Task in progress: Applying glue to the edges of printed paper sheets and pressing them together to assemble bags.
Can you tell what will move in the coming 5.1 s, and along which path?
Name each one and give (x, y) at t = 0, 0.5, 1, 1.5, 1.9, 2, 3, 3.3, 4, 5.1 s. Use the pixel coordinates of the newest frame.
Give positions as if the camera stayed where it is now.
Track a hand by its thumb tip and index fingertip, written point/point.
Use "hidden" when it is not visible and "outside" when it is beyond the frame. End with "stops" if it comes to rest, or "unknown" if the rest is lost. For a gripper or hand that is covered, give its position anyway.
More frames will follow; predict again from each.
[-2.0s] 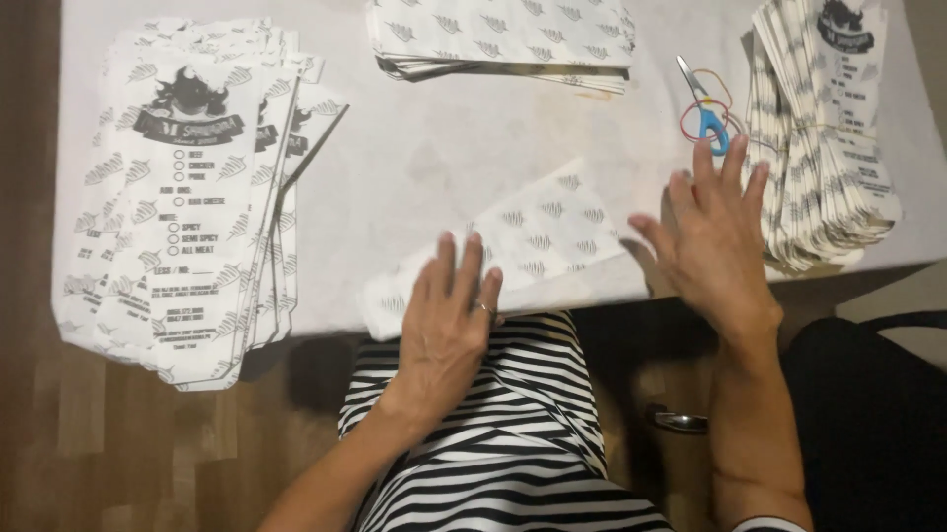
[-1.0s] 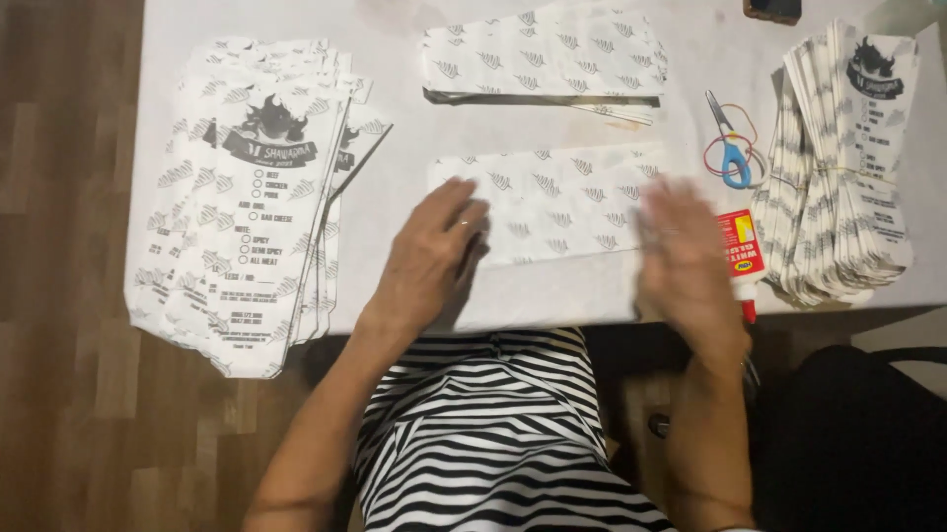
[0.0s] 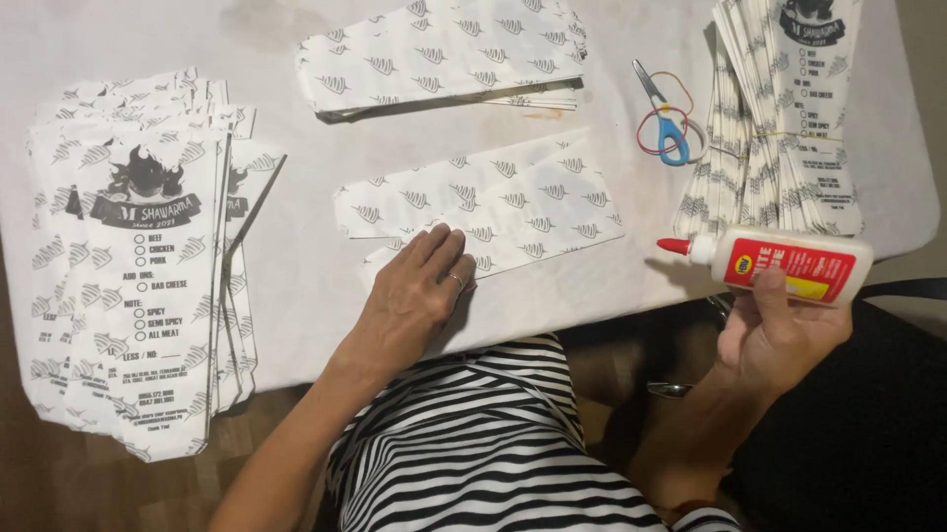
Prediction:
white glue bottle with red label: (777, 265) (746, 270) (632, 260) (728, 245) (674, 243) (651, 245) (685, 234) stops
left hand: (465, 272)/(467, 256) (471, 271)/(463, 265) (455, 250)/(451, 249) (448, 237)/(442, 249) (444, 229)/(442, 246) (446, 228)/(444, 245) (469, 261)/(451, 255) (490, 288)/(489, 244) (504, 297)/(495, 239) (546, 319)/(527, 241)
right hand: (763, 265)/(814, 234) (735, 275)/(797, 247) (622, 270)/(676, 253) (718, 241)/(767, 241) (665, 241)/(714, 240) (644, 245)/(691, 239) (695, 221)/(740, 201) (646, 225)/(653, 209) (554, 257)/(544, 234) (557, 264)/(549, 231)

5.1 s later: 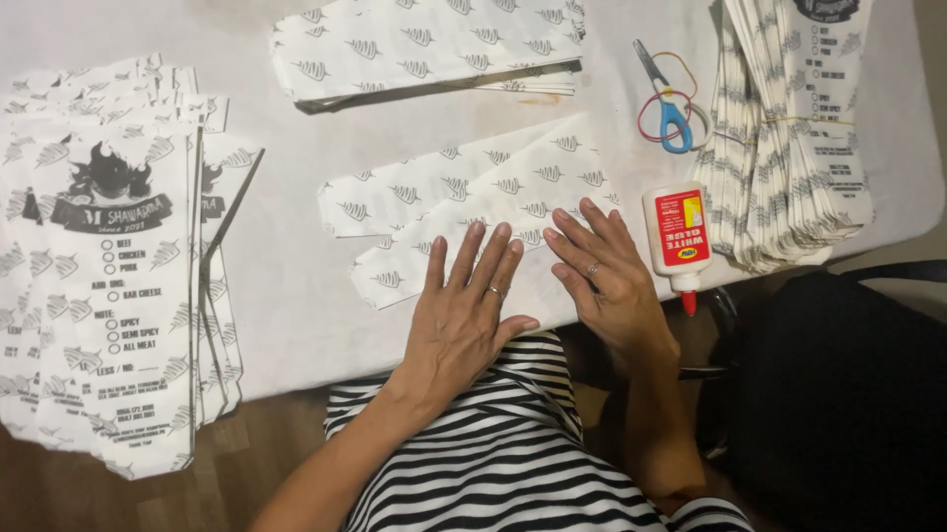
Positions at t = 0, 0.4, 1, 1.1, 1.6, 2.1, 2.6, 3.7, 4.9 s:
white glue bottle with red label: (679, 235) (679, 235) (679, 235) (679, 235) (679, 235) (679, 235) (679, 235) (723, 239) (629, 220)
printed shawarma paper bag: (488, 219) (489, 221) (497, 221) (496, 224) (493, 217) (483, 225) (491, 226) (132, 290) (132, 290)
printed shawarma paper bag: (436, 180) (436, 180) (436, 180) (436, 180) (436, 180) (436, 180) (436, 180) (470, 190) (478, 195)
left hand: (542, 326)/(520, 244) (540, 325)/(519, 243) (544, 320)/(524, 249) (545, 284)/(527, 241) (457, 243)/(436, 203) (467, 296)/(455, 244) (505, 346)/(471, 261) (377, 241)/(365, 203) (379, 213)/(372, 214)
right hand: (552, 268)/(543, 234) (586, 233)/(597, 195) (587, 153)/(595, 100) (542, 191)/(544, 141) (524, 209)/(538, 139) (485, 266)/(496, 173) (567, 142)/(607, 103) (740, 222)/(768, 224) (592, 219)/(651, 204)

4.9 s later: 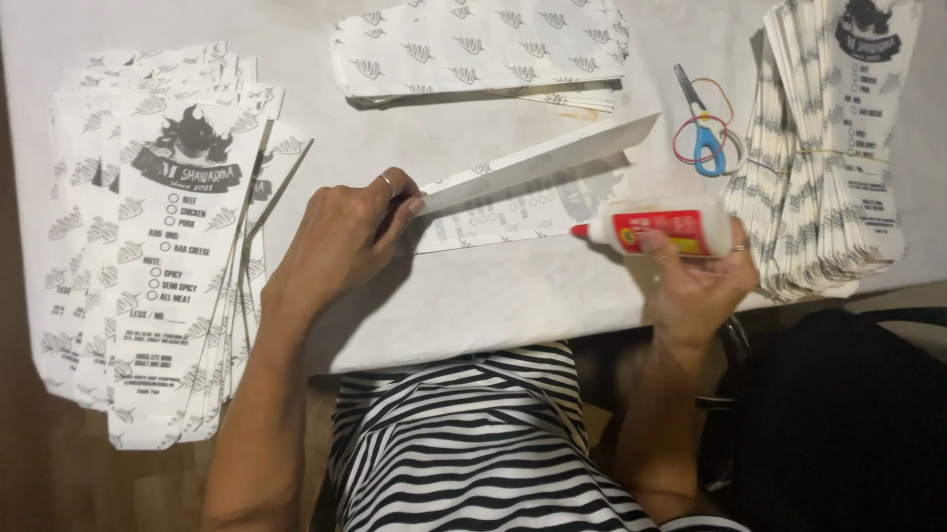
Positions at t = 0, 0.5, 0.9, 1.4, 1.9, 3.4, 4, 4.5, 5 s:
white glue bottle with red label: (660, 231) (734, 226) (635, 225) (483, 233) (698, 222) (700, 235) stops
printed shawarma paper bag: (511, 195) (513, 193) (507, 185) (509, 171) (512, 196) stops
left hand: (417, 203)/(409, 204) (412, 198)/(402, 201) (412, 189)/(403, 196) (404, 182)/(402, 189) (433, 235)/(414, 221) (540, 324)/(520, 235) (501, 214)/(491, 169) (513, 215)/(522, 157) (428, 229)/(400, 187)
right hand: (623, 227)/(683, 217) (721, 221)/(765, 215) (613, 223)/(664, 211) (462, 243)/(499, 225) (717, 208)/(761, 190) (617, 240)/(617, 193) (637, 133)/(622, 102) stops

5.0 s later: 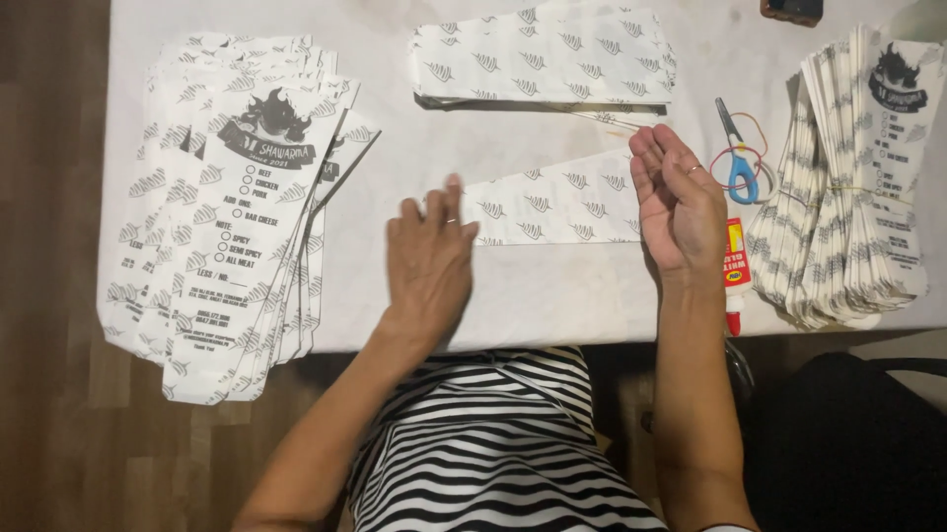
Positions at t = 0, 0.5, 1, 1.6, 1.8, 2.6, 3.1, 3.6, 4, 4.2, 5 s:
white glue bottle with red label: (734, 259) (734, 259) (734, 259) (719, 268) (770, 268) (700, 247) (734, 240) (551, 245) (523, 238) (730, 227) (717, 230)
printed shawarma paper bag: (550, 204) (543, 230) (325, 203) (237, 219) stops
printed shawarma paper bag: (543, 59) (542, 61) (531, 160) (542, 208) (543, 207) (540, 208) (541, 203) (536, 189) (541, 191) (544, 208) (532, 209)
left hand: (476, 228)/(454, 187) (561, 360)/(569, 240) (281, 236)/(233, 181) (481, 258)/(487, 222) (481, 258)/(486, 228) (465, 224)/(456, 227) (460, 216)/(455, 220) (450, 202)/(454, 210) (459, 218)/(464, 220) (473, 252)/(476, 248) (474, 253)/(478, 257)
right hand: (675, 159)/(665, 131) (614, 112)/(590, 47) (591, 189)/(569, 159) (699, 265)/(722, 258) (752, 265)/(784, 259) (683, 236)/(722, 228) (721, 233)/(767, 222) (527, 256)/(568, 236) (521, 252)/(554, 225) (744, 209)/(796, 200) (628, 232)/(625, 232)

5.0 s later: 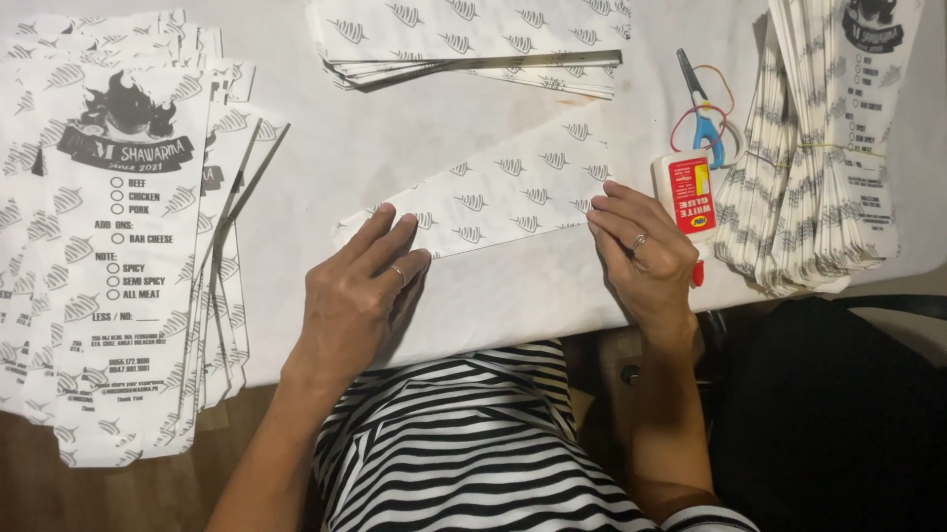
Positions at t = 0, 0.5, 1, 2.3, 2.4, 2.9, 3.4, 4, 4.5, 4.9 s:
white glue bottle with red label: (687, 199) (687, 199) (687, 199) (687, 199) (687, 199) (687, 199) (687, 199) (699, 213) (677, 248) (643, 236)
printed shawarma paper bag: (481, 199) (482, 193) (474, 204) (477, 203) (481, 198) (482, 273) (125, 221) (132, 248) stops
printed shawarma paper bag: (471, 25) (471, 25) (471, 25) (471, 25) (471, 25) (464, 7) (478, 165) (490, 197) (493, 196) (498, 197)
left hand: (418, 258)/(423, 262) (444, 279)/(443, 249) (444, 286)/(443, 255) (514, 312)/(447, 213) (508, 311)/(489, 233) (439, 350)/(476, 312) (87, 274)/(4, 244) (436, 254)/(440, 220) (420, 244)/(423, 237) (415, 219)/(410, 219)
right hand: (589, 216)/(585, 217) (479, 314)/(482, 232) (512, 202)/(511, 153) (488, 285)/(515, 168) (482, 314)/(483, 213) (543, 95)/(547, 32) (546, 202)/(508, 168) (680, 223)/(707, 206) (661, 255)/(711, 233) (612, 242)/(668, 223)

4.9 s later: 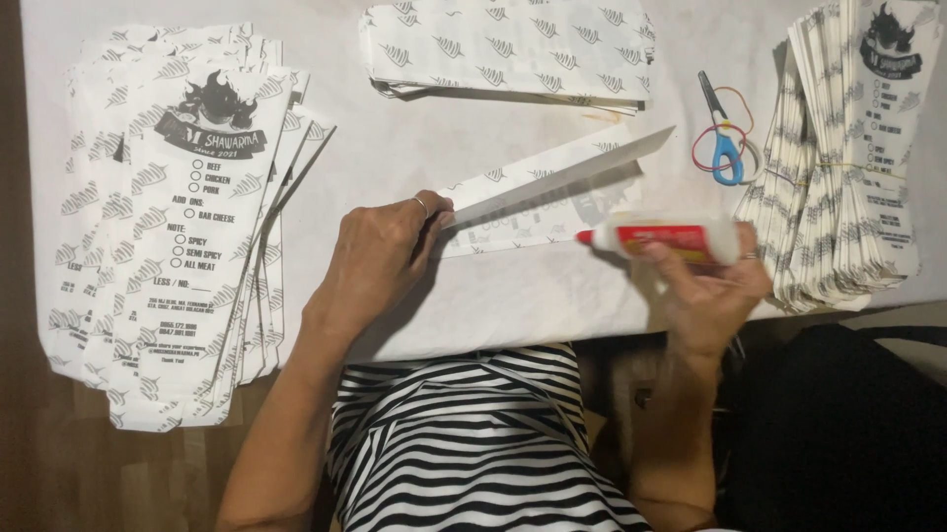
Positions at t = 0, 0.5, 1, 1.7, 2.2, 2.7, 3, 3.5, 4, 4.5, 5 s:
white glue bottle with red label: (663, 241) (737, 234) (574, 239) (719, 217) (713, 233) stops
printed shawarma paper bag: (525, 199) (534, 192) (510, 181) (509, 206) (513, 200) (508, 202) (502, 213) (489, 220) (468, 223) (473, 222) (482, 304)
left hand: (447, 217)/(442, 217) (440, 210)/(435, 214) (428, 192)/(429, 201) (465, 243)/(441, 226) (494, 292)/(486, 233) (478, 297)/(484, 234) (458, 299)/(467, 247) (562, 235)/(560, 186) (392, 260)/(346, 208) (499, 306)/(453, 231) (449, 336)/(456, 311)
right hand: (633, 248)/(688, 231) (722, 228)/(766, 228) (550, 243)/(599, 226) (739, 210)/(788, 205) (512, 299)/(530, 233) (609, 237)/(641, 188) (480, 305)/(467, 224) (563, 227)/(588, 158) (556, 227)/(590, 157) (559, 217)/(575, 147) (576, 104)/(573, 31)

